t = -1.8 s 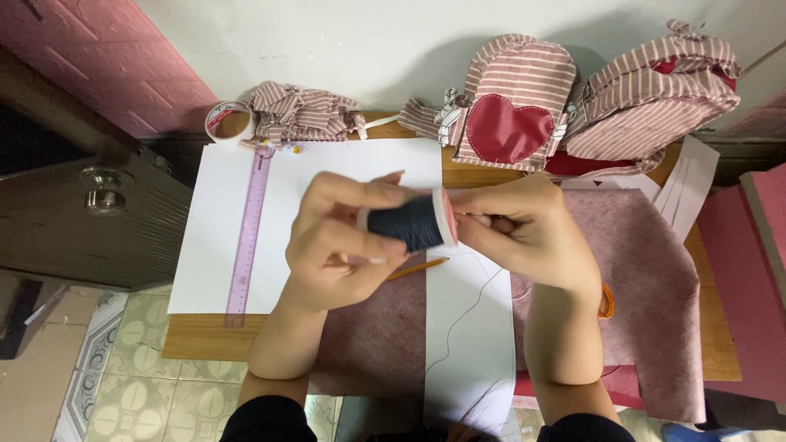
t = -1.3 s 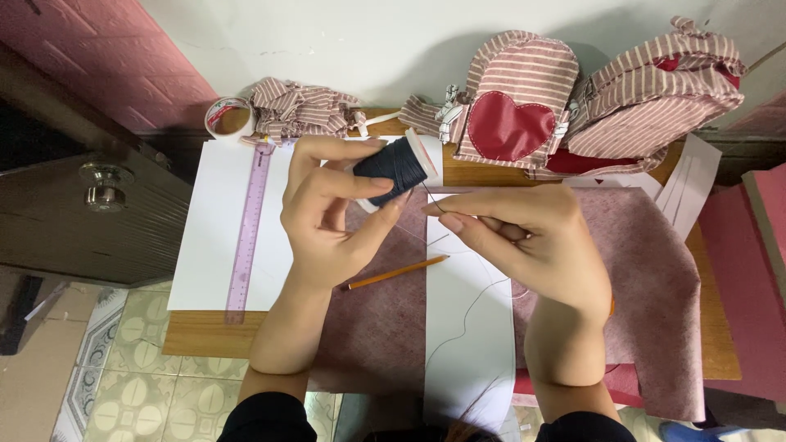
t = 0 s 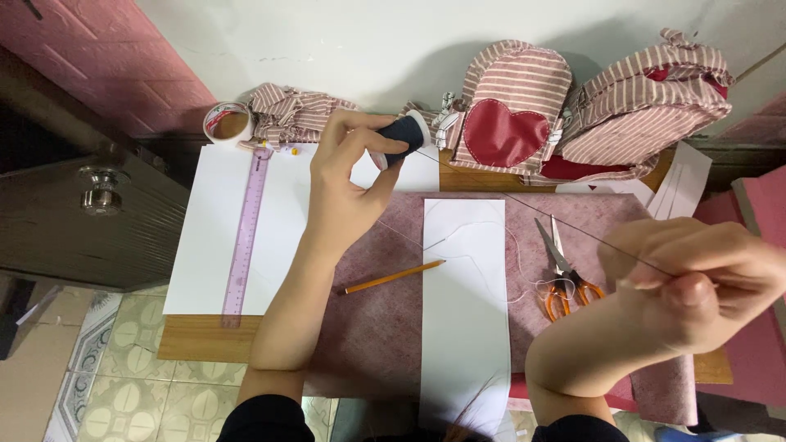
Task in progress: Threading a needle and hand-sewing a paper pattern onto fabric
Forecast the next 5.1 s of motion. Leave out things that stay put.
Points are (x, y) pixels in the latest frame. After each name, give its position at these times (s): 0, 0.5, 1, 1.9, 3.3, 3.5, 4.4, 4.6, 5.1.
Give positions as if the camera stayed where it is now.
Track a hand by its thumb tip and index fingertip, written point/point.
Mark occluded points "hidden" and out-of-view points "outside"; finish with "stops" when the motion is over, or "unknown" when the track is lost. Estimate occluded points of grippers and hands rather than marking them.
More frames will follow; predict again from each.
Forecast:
spool of dark navy thread: (400, 136) (403, 137) (462, 197) (492, 323) (304, 112) (330, 114) (438, 177) (453, 214) (421, 239)
left hand: (392, 156)/(399, 152) (385, 161)/(407, 146) (439, 202)/(461, 205) (461, 308)/(479, 326) (333, 138)/(280, 118) (352, 134)/(316, 119) (416, 194)/(445, 178) (429, 223)/(462, 217) (415, 261)/(422, 232)
right hand: (695, 288)/(658, 277) (754, 288)/(746, 302) outside outside (562, 204)/(552, 233) (590, 213)/(562, 237) (682, 193)/(644, 222) (680, 162)/(650, 191) (589, 92)/(571, 125)

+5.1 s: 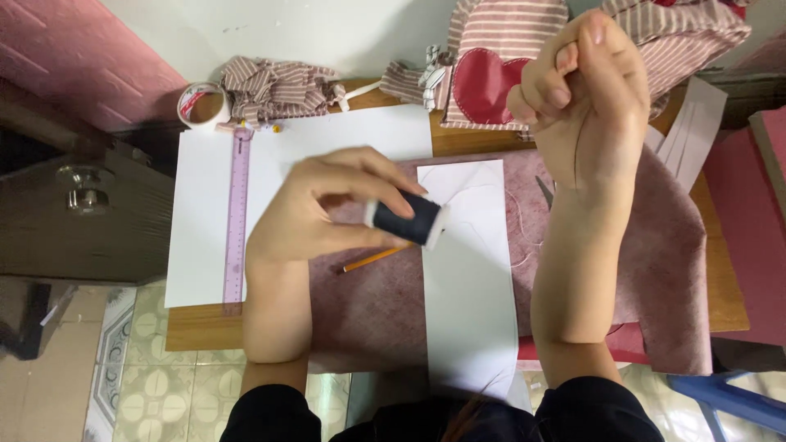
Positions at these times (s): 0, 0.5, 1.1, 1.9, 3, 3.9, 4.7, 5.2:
spool of dark navy thread: (407, 217) (264, 102) (317, 67) (437, 159) (367, 124) (371, 177) (429, 194) (445, 209)
left hand: (403, 242)/(406, 209) (274, 107)/(247, 75) (336, 91)/(307, 57) (443, 177)/(433, 138) (355, 134)/(360, 122) (366, 141)/(389, 171) (423, 179)/(424, 173) (446, 194)/(447, 187)
right hand: (585, 28)/(566, 71) (387, 125)/(390, 146) (472, 146)/(462, 150) (452, 168)/(451, 136) (444, 170)/(438, 165) (465, 155)/(468, 127) (450, 180)/(452, 175) (454, 172)/(455, 168)

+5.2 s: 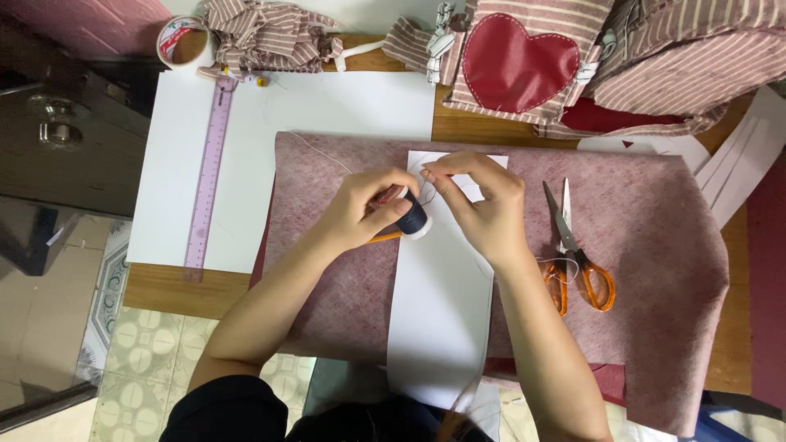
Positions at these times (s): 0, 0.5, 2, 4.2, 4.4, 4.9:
spool of dark navy thread: (410, 215) (373, 133) (310, 52) (297, 56) (292, 59) (279, 70)
left hand: (412, 198)/(418, 189) (355, 145)/(358, 124) (303, 25)/(305, 47) (316, 48)/(279, 19) (316, 75)/(290, 48) (401, 154)/(403, 139)
right hand: (428, 173)/(428, 169) (411, 183)/(403, 177) (528, 157)/(526, 158) outside (747, 428)/outside (422, 159)/(438, 133)

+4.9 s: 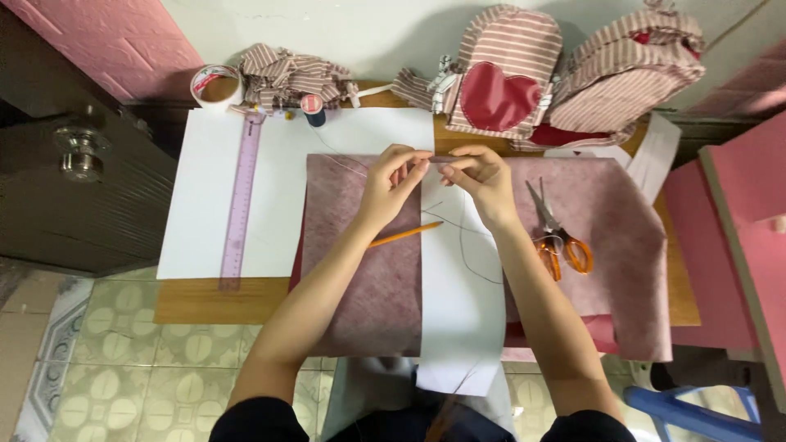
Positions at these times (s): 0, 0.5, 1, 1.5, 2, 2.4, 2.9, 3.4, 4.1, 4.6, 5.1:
sewing needle: (432, 205) (432, 205) (432, 205) (432, 205) (433, 208) (467, 173) (511, 175) (490, 178) (452, 184) stops
left hand: (430, 167)/(431, 155) (438, 180)/(437, 172) (437, 177)/(435, 172) (402, 154)/(406, 158) (396, 152)/(399, 155) (399, 153)/(403, 155) (410, 161)/(415, 164) (424, 172)/(429, 174) (447, 191)/(449, 190) stops
right hand: (443, 172)/(453, 152) (440, 184)/(445, 168) (442, 184)/(441, 178) (454, 180)/(447, 184) (440, 207)/(441, 204) (476, 178)/(478, 176) (514, 180)/(517, 179) (457, 179)/(456, 166) (460, 176)/(459, 176) (460, 176)/(460, 178) (466, 171)/(466, 170)

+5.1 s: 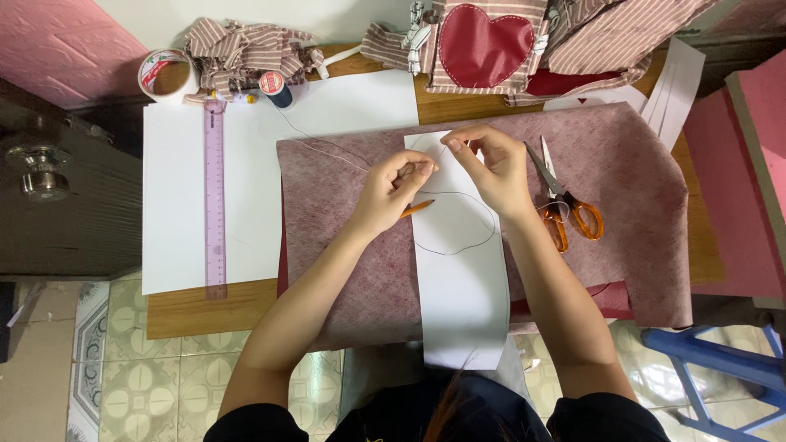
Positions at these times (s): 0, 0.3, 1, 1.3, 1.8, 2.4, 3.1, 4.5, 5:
sewing needle: (440, 152) (432, 147) (433, 159) (434, 159) (432, 157) (443, 168) (430, 158) (582, 119) (582, 104)
left hand: (431, 168)/(435, 164) (423, 163)/(428, 159) (428, 168)/(432, 166) (430, 167)/(434, 165) (427, 166)/(433, 161) (436, 172)/(442, 171) (429, 166)/(435, 164) (487, 127)/(490, 119) (503, 120)/(489, 128)
right hand: (450, 141)/(449, 140) (465, 130)/(460, 124) (436, 155)/(434, 149) (442, 151)/(441, 145) (454, 144)/(447, 136) (458, 142)/(451, 142) (439, 158)/(436, 153) (587, 118)/(587, 119) (583, 100)/(578, 96)

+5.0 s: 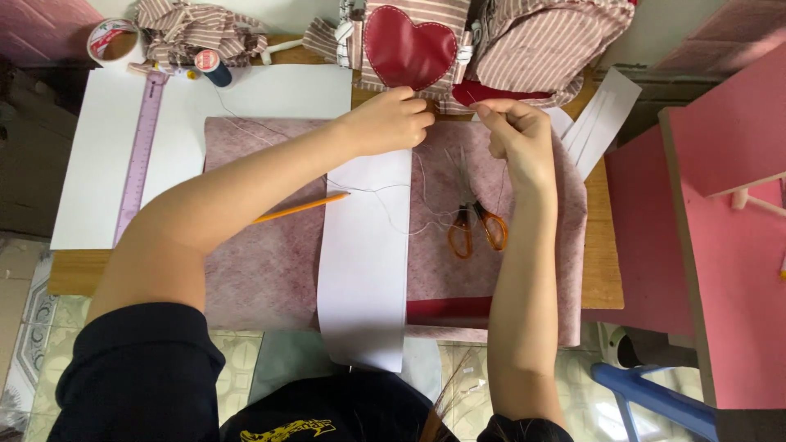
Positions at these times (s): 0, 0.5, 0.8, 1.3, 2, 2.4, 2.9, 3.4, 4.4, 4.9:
sewing needle: (473, 110) (459, 109) (429, 122) (425, 127) (408, 139) (409, 139) (409, 135) (416, 136) stops
left hand: (423, 124)/(408, 129) (422, 102)/(419, 98) (412, 137)/(409, 132) (395, 142)/(394, 141) (401, 143)/(402, 141) (400, 142)/(402, 139) (405, 141)/(404, 139) (402, 148)/(399, 145) stops
right hand: (480, 109)/(479, 105) (465, 110)/(463, 106) (436, 122)/(435, 117) (432, 126)/(430, 125) (427, 141)/(433, 142) (424, 140)/(428, 141) (421, 141)/(426, 141) (424, 144)/(433, 145) (424, 151)/(429, 148) (426, 139)/(429, 138)

